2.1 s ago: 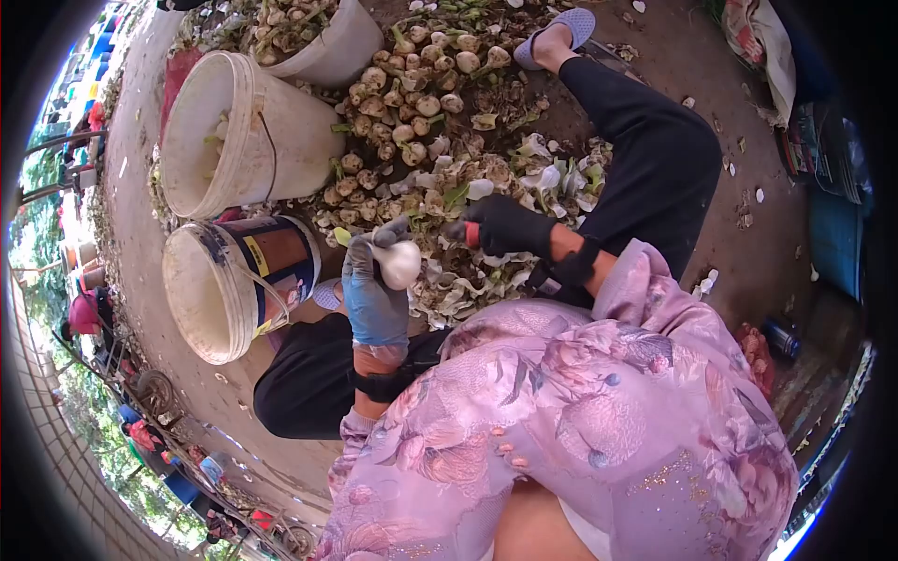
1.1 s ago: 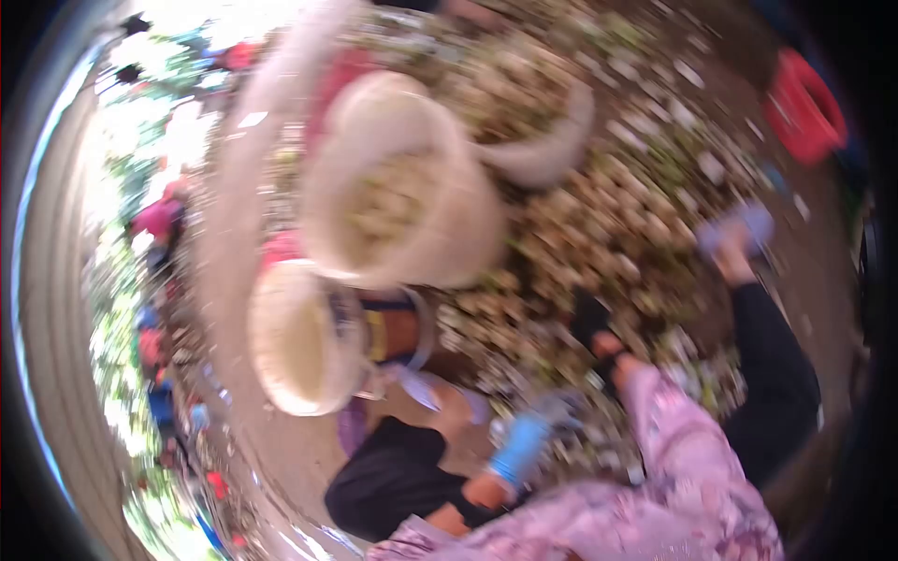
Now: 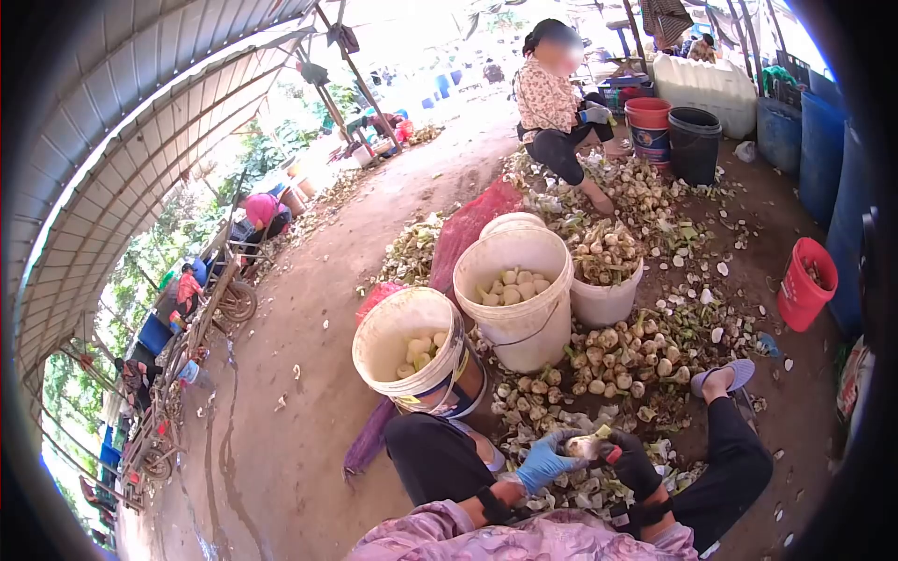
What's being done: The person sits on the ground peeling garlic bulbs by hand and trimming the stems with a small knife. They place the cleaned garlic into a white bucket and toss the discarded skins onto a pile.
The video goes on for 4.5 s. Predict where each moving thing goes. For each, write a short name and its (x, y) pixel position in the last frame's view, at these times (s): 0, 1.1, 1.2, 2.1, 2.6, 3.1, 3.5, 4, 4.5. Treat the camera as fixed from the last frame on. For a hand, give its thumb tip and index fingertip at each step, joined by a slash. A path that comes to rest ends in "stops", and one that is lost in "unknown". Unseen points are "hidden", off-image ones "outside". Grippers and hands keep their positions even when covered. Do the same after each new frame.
small knife with red handle: (610, 453) (614, 463) (606, 464) (580, 455) (622, 387) (589, 426) (616, 443) stops
garlic bulb: (584, 447) (583, 454) (583, 451) (515, 379) hidden hidden hidden hidden hidden
garlic bulb: hidden hidden hidden hidden hidden (583, 408) (599, 444) (596, 446) (584, 436)
left hand: (585, 460)/(583, 435) (587, 442)/(591, 433) (589, 447)/(592, 438) (518, 384)/(513, 370) (569, 398)/(577, 406) (583, 409)/(577, 402) (602, 453)/(605, 425) (604, 453)/(603, 427) (572, 411)/(597, 429)
right hand: (601, 445)/(594, 446) (605, 452)/(601, 454) (596, 456)/(594, 463) (579, 453)/(574, 447) (624, 384)/(631, 376) (593, 409)/(601, 390) (611, 435)/(612, 431) (616, 437)/(611, 436) (612, 441)/(604, 441)

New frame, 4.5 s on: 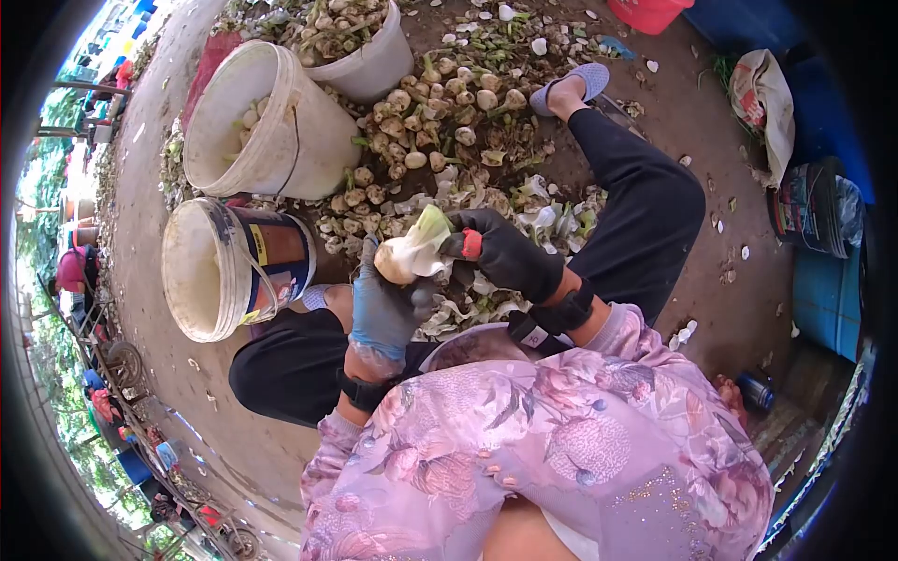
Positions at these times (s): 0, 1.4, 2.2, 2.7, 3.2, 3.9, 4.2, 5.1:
small knife with red handle: (463, 244) (455, 247) (443, 293) (473, 237) (460, 202) (434, 178) (462, 208) (456, 249)
garlic bulb: (400, 259) (400, 262) (404, 275) (407, 280) (215, 111) hidden hidden hidden
garlic bulb: (464, 136) (464, 136) (464, 136) (464, 136) (464, 136) (423, 170) (408, 224) (392, 270)
left hand: (362, 238)/(415, 235) (378, 250)/(395, 228) (380, 265)/(417, 277) (385, 264)/(425, 270) (247, 174)/(271, 155) (406, 195)/(391, 193) (418, 223)/(396, 196) (356, 249)/(397, 248)
right hand: (442, 248)/(433, 249) (437, 249)/(424, 237) (444, 294)/(443, 272) (475, 237)/(483, 227) (456, 203)/(460, 199) (425, 175)/(418, 150) (431, 201)/(431, 192) (433, 277)/(428, 267)

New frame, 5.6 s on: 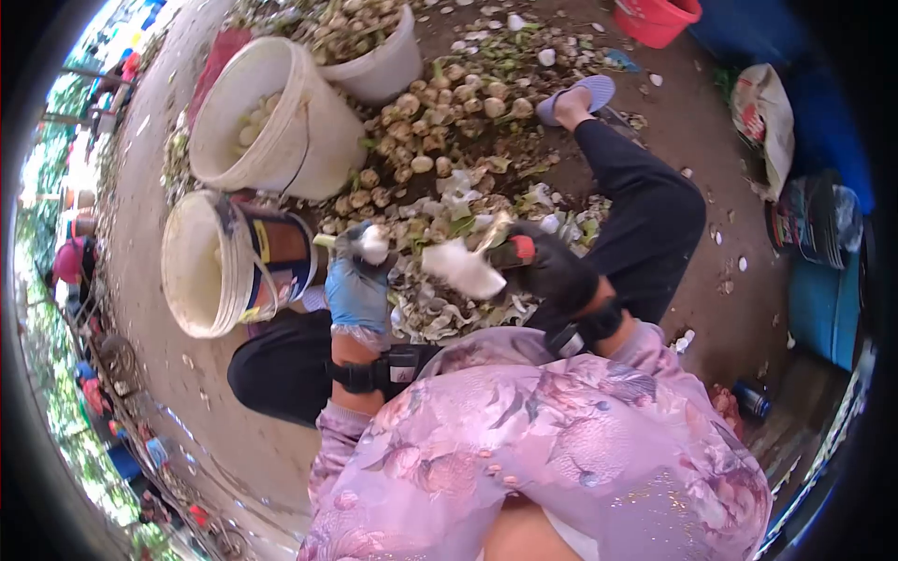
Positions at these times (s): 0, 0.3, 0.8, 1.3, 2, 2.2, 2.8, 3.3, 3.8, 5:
small knife with red handle: (515, 250) (457, 264) (470, 247) (467, 253) (443, 221) (437, 213) (419, 190) (485, 220) (533, 263) (432, 276)
garlic bulb: (372, 245) (419, 267) (400, 265) (409, 269) (318, 110) (379, 159) stops
garlic bulb: (443, 165) (443, 165) (443, 165) (443, 165) (443, 165) (443, 165) (414, 183) (452, 232) (480, 264) (403, 263)
heap of garlic skins: (484, 210) (484, 210) (484, 210) (484, 210) (500, 211) (572, 216) stops
left hand: (345, 238)/(364, 229) (407, 249)/(412, 237) (392, 243)/(395, 234) (371, 237)/(385, 228) (310, 230)/(332, 220) (340, 207)/(361, 199) (375, 206)/(381, 207) (466, 240)/(452, 198) (499, 275)/(476, 234) (379, 249)/(412, 264)
right hand: (486, 270)/(477, 260) (445, 262)/(464, 253) (457, 258)/(461, 252) (469, 254)/(474, 251) (462, 246)/(462, 244) (526, 237)/(526, 231) (418, 188)/(415, 170) (467, 210)/(461, 210) (515, 255)/(502, 248) (421, 277)/(425, 256)

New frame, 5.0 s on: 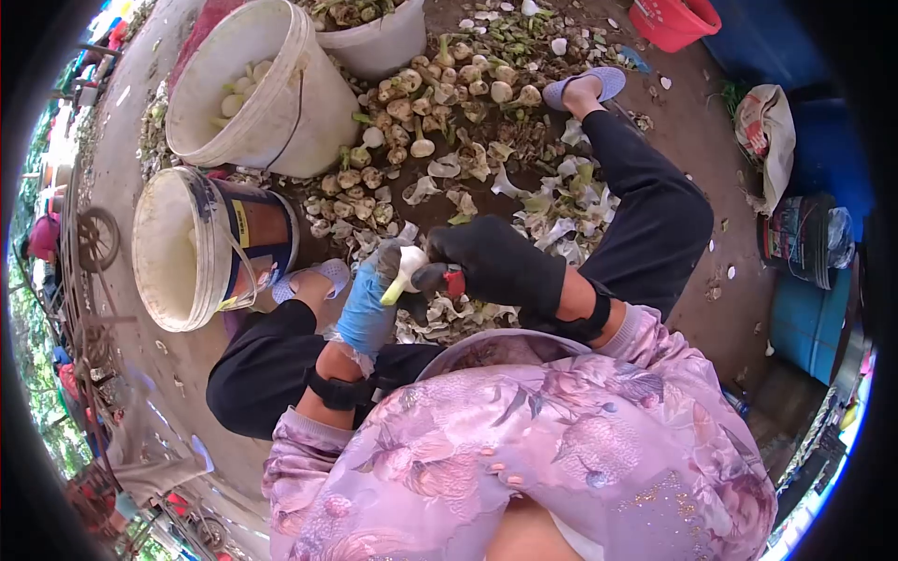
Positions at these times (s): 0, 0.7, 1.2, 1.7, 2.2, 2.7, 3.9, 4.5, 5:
small knife with red handle: (448, 280) (458, 205) (458, 212) (460, 224) (463, 219) (450, 232) (477, 246) (465, 257) (464, 245)
garlic bulb: (411, 262) (230, 127) hidden hidden hidden hidden hidden hidden hidden
garlic bulb: (421, 147) (421, 147) (410, 156) (432, 236) (427, 231) (408, 228) (375, 239) (371, 242) hidden
left hand: (388, 247)/(421, 264) (221, 139)/(271, 124) (401, 197)/(401, 199) (456, 238)/(428, 203) (445, 242)/(425, 206) (398, 211)/(400, 199) (341, 203)/(364, 222) (330, 197)/(346, 226) (353, 123)/(357, 130)
right hand: (435, 281)/(441, 257) (461, 203)/(458, 194) (419, 158)/(409, 138) (444, 211)/(444, 203) (457, 206)/(451, 199) (442, 254)/(439, 253) (458, 245)/(463, 234) (467, 250)/(466, 240) (459, 237)/(460, 220)

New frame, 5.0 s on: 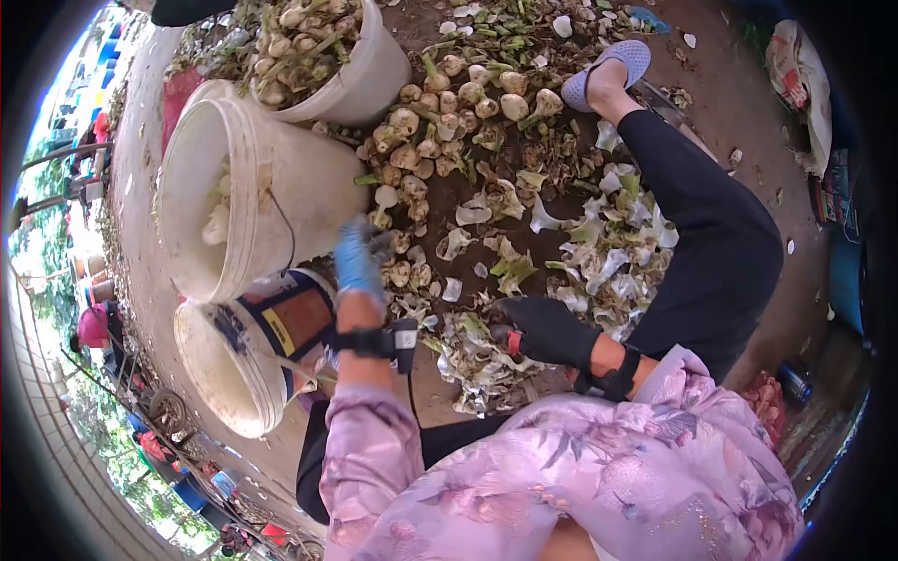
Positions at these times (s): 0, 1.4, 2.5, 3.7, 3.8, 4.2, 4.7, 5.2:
small knife with red handle: (508, 339) (501, 403) (538, 388) (524, 375) (506, 385) (477, 332) (474, 355) (470, 389)
garlic bulb: hidden (475, 431) (488, 409) (444, 441) (414, 423) (206, 429) hidden hidden
garlic bulb: hidden hidden (431, 223) (431, 223) (431, 223) (431, 223) (442, 268) (455, 313)
left hand: (352, 218)/(361, 215) (506, 436)/(449, 423) (444, 413)/(455, 386) (396, 453)/(416, 415) (351, 437)/(373, 400) (293, 412)/(318, 379) (377, 347)/(401, 334) (431, 367)/(421, 341)
right hand: (501, 335)/(500, 307) (474, 409)/(479, 393) (520, 420)/(518, 414) (529, 374)/(531, 362) (506, 388)/(507, 375) (472, 335)/(472, 321) (396, 253)/(396, 224) (452, 378)/(424, 339)

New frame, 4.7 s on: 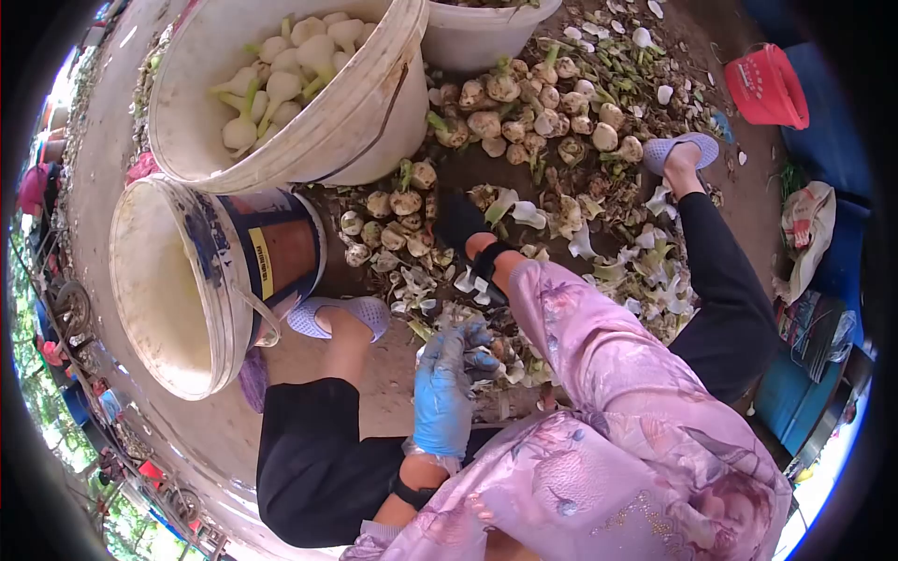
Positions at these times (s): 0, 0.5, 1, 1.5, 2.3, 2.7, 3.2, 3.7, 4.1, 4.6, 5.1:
small knife with red handle: (542, 367) (570, 407) (619, 423) (622, 444) (643, 404) (578, 433) (605, 336) (577, 384) (567, 348) (573, 321) (588, 392)
garlic bulb: (488, 256) (484, 309) (513, 329) (495, 325) (507, 331) (506, 337) (526, 360) (441, 278) hidden hidden hidden
garlic bulb: hidden hidden hidden hidden hidden hidden hidden hidden hidden (454, 181) (542, 417)
left hand: (452, 335)/(474, 323) (535, 376)/(519, 343) (596, 428)/(601, 409) (554, 420)/(584, 409) (566, 419)/(581, 399) (564, 415)/(565, 399) (594, 465)/(591, 409) (517, 407)/(519, 345) (453, 180)/(439, 161) (463, 186)/(448, 170) (549, 439)/(557, 420)
right hand: (433, 220)/(445, 188) (555, 393)/(559, 346) (614, 426)/(615, 404) (604, 450)/(598, 436) (635, 402)/(618, 372) (583, 431)/(591, 410) (609, 345)/(606, 327) (577, 384)/(571, 375) (565, 341)/(560, 321) (567, 316)/(562, 304) (573, 394)/(558, 362)

